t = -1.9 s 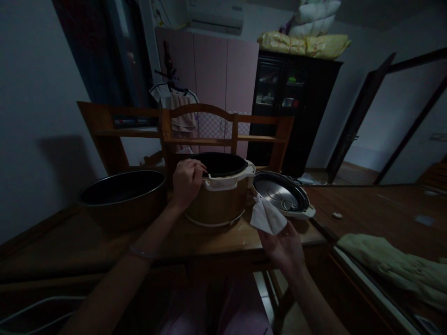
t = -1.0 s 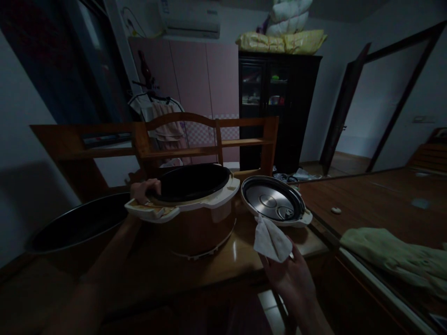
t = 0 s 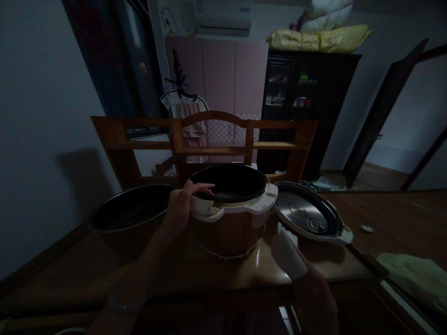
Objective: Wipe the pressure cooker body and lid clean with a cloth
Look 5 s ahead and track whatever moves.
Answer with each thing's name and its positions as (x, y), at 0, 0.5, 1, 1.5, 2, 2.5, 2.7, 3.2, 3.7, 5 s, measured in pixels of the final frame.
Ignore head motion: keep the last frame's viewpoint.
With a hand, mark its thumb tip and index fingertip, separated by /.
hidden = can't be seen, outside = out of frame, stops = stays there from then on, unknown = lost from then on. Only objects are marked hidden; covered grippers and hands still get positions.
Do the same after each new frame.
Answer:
white cloth: (288, 252) (237, 234) (237, 233) (229, 242) (229, 229) (235, 248) (272, 244) (272, 219) hidden (283, 213)
left hand: (188, 182)/(213, 187) (194, 177)/(215, 190) (173, 180)/(205, 189) (171, 183)/(203, 189) (170, 185)/(203, 189) (169, 185)/(202, 189) (169, 185)/(202, 189) (170, 185)/(202, 189) stops
right hand: (300, 261)/(290, 244) (235, 258)/(234, 231) (225, 253)/(227, 228) (224, 262)/(220, 239) (222, 250)/(220, 228) (227, 289)/(229, 253) (256, 278)/(269, 246) (247, 237)/(269, 215) unknown

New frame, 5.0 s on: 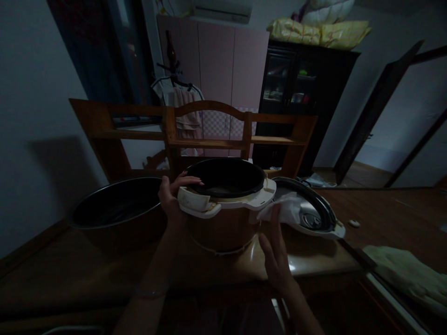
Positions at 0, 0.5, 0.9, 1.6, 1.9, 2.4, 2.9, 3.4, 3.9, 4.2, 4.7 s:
white cloth: (282, 208) (265, 223) (280, 208) (281, 219) (273, 212) (263, 229) (230, 229) (223, 226) (218, 235) (213, 242) (242, 242)
right hand: (262, 236)/(276, 211) (257, 252)/(260, 225) (269, 237)/(276, 212) (272, 242)/(278, 219) (270, 233)/(268, 212) (239, 253)/(253, 229) (212, 252)/(222, 225) (213, 250)/(217, 224) (214, 256)/(210, 237) (215, 265)/(207, 248) (229, 267)/(236, 241)

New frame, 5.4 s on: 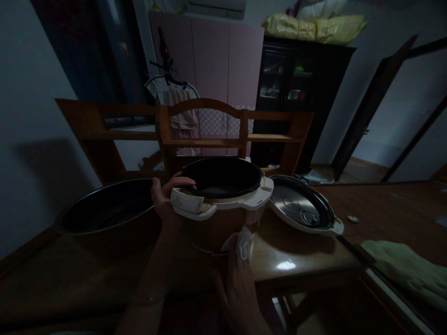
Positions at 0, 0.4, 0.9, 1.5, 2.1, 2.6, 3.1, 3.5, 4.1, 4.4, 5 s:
white cloth: (240, 243) (208, 239) (191, 246) (246, 244) (256, 237) (242, 238) (229, 222) (224, 212) (220, 227) (221, 233) (222, 235)
right hand: (218, 270)/(233, 241) (203, 267)/(202, 248) (191, 274)/(191, 260) (226, 271)/(236, 242) (233, 264)/(248, 237) (234, 266)/(235, 240) (226, 252)/(222, 225) (215, 245)/(215, 215) (216, 257)/(211, 232) (219, 261)/(212, 239) (221, 259)/(213, 242)

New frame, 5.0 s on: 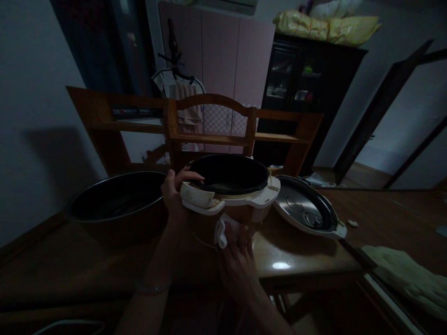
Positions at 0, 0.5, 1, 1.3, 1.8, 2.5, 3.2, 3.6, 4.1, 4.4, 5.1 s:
right hand: (224, 254)/(217, 237) (225, 253)/(218, 238) (232, 253)/(219, 241) (235, 248)/(226, 246) (234, 247)/(224, 243) (236, 245)/(223, 240) (233, 242)/(223, 231) (236, 242)/(223, 232) (232, 246)/(222, 238) (234, 246)/(225, 243) (232, 243)/(222, 239)

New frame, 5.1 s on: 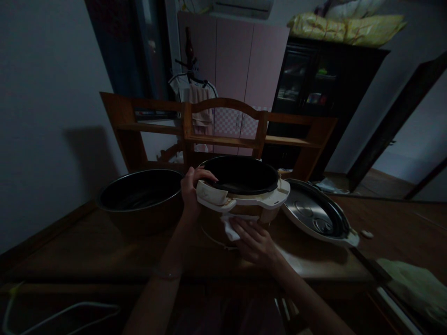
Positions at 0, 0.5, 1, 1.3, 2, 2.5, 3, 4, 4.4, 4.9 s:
white cloth: (233, 227) (218, 225) (225, 233) (205, 217) (213, 236) (207, 218) (205, 219) (209, 239) (223, 245) (242, 245)
right hand: (240, 241)/(231, 237) (225, 243)/(217, 235) (229, 249)/(220, 242) (211, 236)/(205, 223) (220, 253)/(210, 242) (214, 233)/(207, 228) (213, 237)/(204, 227) (217, 255)/(207, 240) (233, 260)/(222, 254) (251, 257)/(241, 254)

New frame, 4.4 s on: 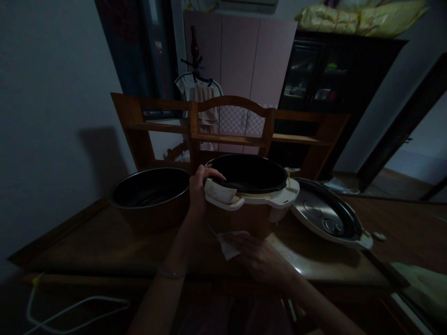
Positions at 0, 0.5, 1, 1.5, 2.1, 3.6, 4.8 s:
white cloth: (230, 244) (249, 244) (285, 230) (287, 221) (284, 223) (272, 227) (256, 239)
right hand: (240, 259)/(230, 252) (259, 257)/(249, 253) (289, 248)/(276, 237) (275, 231)/(282, 216) (276, 228)/(288, 212) (252, 250)/(284, 224) (248, 269)/(261, 236)

